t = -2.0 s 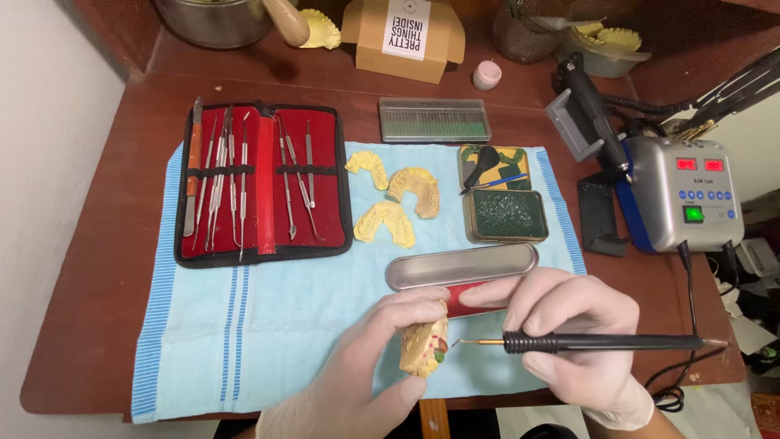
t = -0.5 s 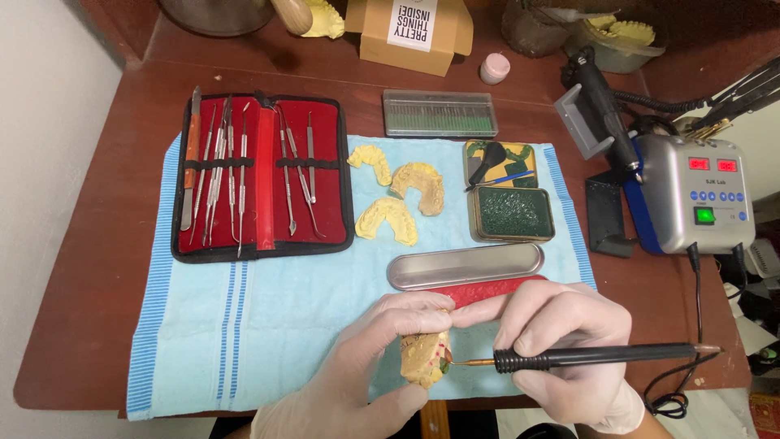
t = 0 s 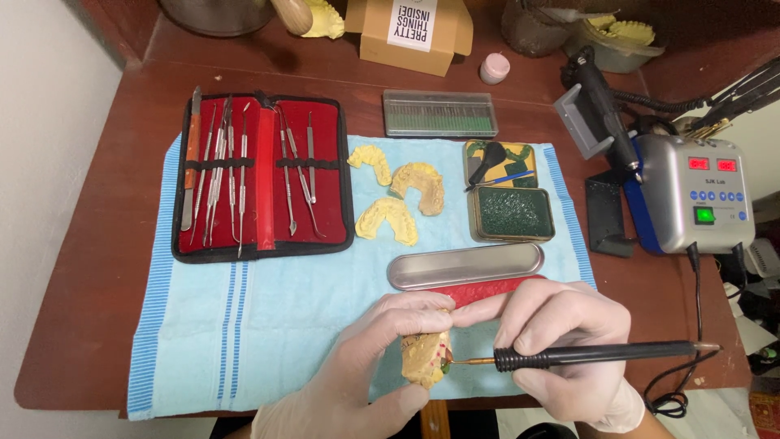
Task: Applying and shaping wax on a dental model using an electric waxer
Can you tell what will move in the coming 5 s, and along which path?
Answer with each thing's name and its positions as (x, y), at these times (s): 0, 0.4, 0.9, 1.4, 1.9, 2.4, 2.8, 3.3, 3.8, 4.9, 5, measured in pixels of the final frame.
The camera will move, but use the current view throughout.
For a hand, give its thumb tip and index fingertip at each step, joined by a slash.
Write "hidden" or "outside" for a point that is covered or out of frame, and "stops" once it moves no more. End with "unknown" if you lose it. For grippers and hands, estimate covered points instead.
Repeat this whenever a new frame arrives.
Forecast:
yellow dental model with red and green wax teeth: (425, 356) (425, 356) (425, 356) (426, 356) (427, 356) (419, 328) stops
black electric waxer pen: (583, 355) (582, 354) (582, 353) (584, 352) (586, 346) (555, 302) stops
left hand: (421, 381)/(450, 321) (429, 385)/(448, 323) (428, 387)/(449, 322) (428, 391)/(449, 324) (427, 392)/(448, 323) (415, 363)/(433, 298) stops
right hand: (505, 362)/(530, 351) (508, 361)/(530, 351) (506, 360)/(527, 349) (508, 361)/(531, 351) (516, 352)/(534, 345) (494, 303)/(502, 300) stops

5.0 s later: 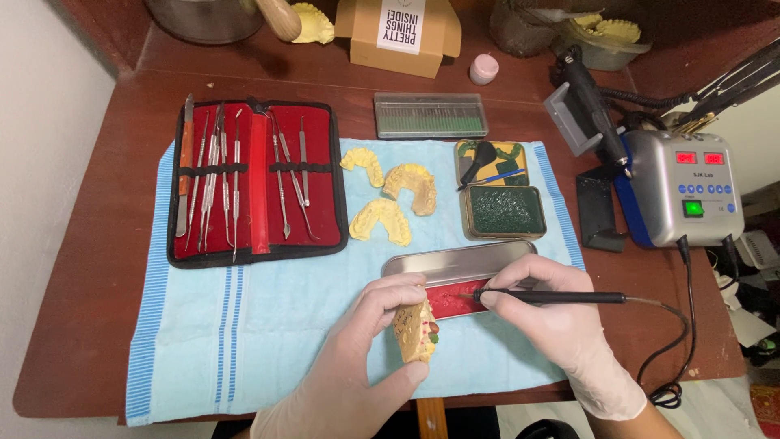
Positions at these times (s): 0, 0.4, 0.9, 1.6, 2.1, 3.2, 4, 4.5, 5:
yellow dental model with red and green wax teeth: (414, 330) (414, 330) (413, 331) (414, 331) (414, 331) (414, 332) (413, 331) (415, 340) (415, 348)
black electric waxer pen: (542, 298) (542, 295) (541, 295) (541, 296) (542, 295) (542, 297) (544, 296) (585, 344) (576, 364)
left hand: (415, 364)/(426, 299) (412, 362)/(425, 300) (411, 363)/(425, 299) (412, 364)/(424, 300) (410, 365)/(424, 301) (413, 365)/(424, 300) (411, 364)/(425, 300) (409, 372)/(434, 309) (412, 375)/(439, 321)
right hand: (485, 296)/(493, 297) (482, 296)/(491, 294) (483, 294)/(492, 295) (483, 296)/(492, 297) (483, 295)/(492, 296) (482, 296)/(491, 297) (486, 297)/(494, 298) (521, 347)/(533, 327) (496, 358)/(526, 356)

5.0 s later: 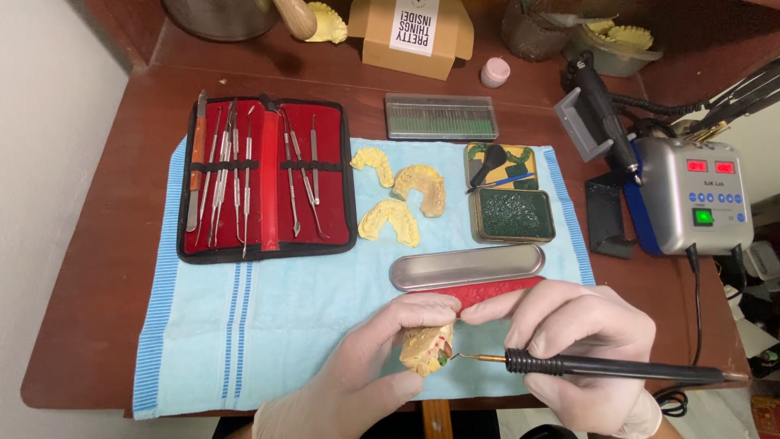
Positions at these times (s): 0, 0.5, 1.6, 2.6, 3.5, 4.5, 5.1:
yellow dental model with red and green wax teeth: (427, 346) (419, 325) (422, 328) (425, 334) (426, 341) stops
black electric waxer pen: (590, 366) (553, 304) (552, 302) (592, 358) (581, 361) stops
left hand: (424, 373)/(450, 320) (421, 350)/(437, 299) (424, 353)/(443, 299) (418, 362)/(441, 314) (417, 370)/(442, 321) stops
right hand: (509, 358)/(538, 357) (495, 300)/(499, 301) (495, 298)/(500, 301) (526, 361)/(540, 343) (504, 358)/(531, 354) (506, 361)/(527, 353) (510, 360)/(529, 355)

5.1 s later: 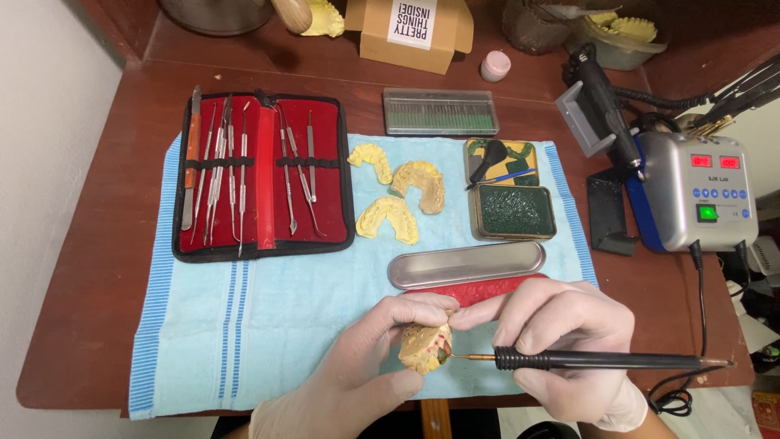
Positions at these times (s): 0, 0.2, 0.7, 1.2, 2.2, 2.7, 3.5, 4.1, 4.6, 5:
black electric waxer pen: (581, 360) (581, 360) (580, 358) (581, 358) (579, 357) (579, 356) (579, 354) (577, 344) (573, 354) (573, 354)
left hand: (420, 372)/(443, 324) (418, 374)/(443, 322) (418, 375)/(443, 324) (417, 374)/(443, 325) (418, 372)/(443, 325) (420, 376)/(443, 327) (418, 375)/(443, 325) (418, 387)/(439, 326) stops
right hand: (509, 362)/(529, 357) (505, 361)/(529, 356) (507, 362)/(527, 356) (506, 358)/(527, 353) (509, 362)/(529, 354) (507, 362)/(529, 354) (505, 359)/(530, 354) (519, 360)/(532, 344) (494, 358)/(522, 353) (496, 358)/(524, 353)

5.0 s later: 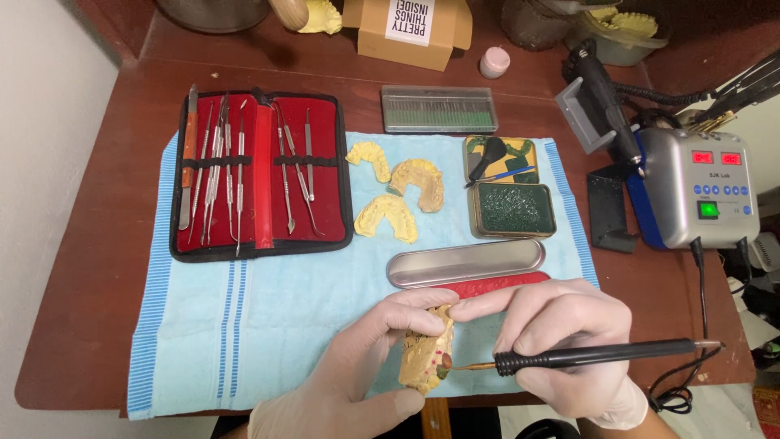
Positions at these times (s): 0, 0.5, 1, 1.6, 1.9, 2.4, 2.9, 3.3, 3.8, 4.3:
yellow dental model with red and green wax teeth: (425, 354) (425, 354) (424, 355) (408, 327) (418, 314) (424, 316) stops
black electric waxer pen: (578, 355) (581, 357) (582, 354) (586, 327) (558, 307) stops
left hand: (419, 392)/(442, 331) (420, 391)/(441, 332) (418, 394)/(441, 332) (429, 354)/(389, 321) (433, 342)/(417, 282) (442, 348)/(417, 289) (440, 351)/(420, 294) stops
right hand: (499, 359)/(528, 355) (500, 356)/(532, 359) (506, 355)/(532, 359) (518, 330)/(524, 313) (498, 301)/(508, 294) stops

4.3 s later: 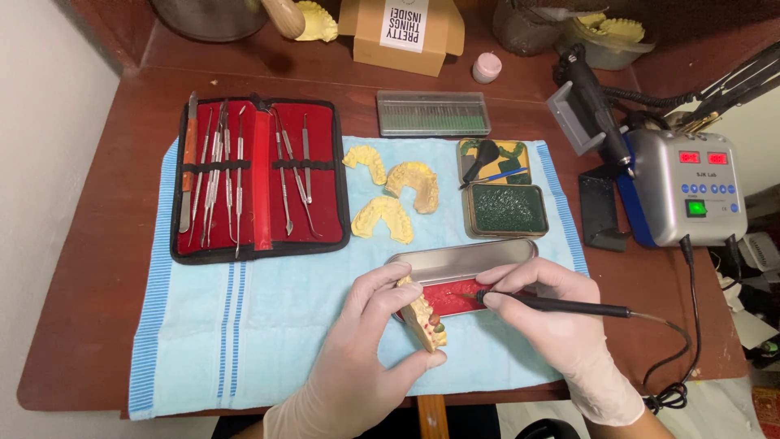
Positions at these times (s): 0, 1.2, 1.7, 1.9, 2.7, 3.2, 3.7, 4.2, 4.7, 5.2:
black electric waxer pen: (548, 304) (551, 306) (581, 340) (575, 342) (568, 341) (568, 341) (567, 340) (568, 340) (577, 333) (565, 332)
right hand: (487, 298)/(501, 298) (491, 300)/(504, 304) (518, 337)/(533, 320) (516, 344)/(530, 330) (506, 343)/(520, 332) (505, 343)/(519, 332) (506, 340)/(518, 329) (507, 342)/(524, 332) (518, 338)/(530, 324) (507, 344)/(519, 328)

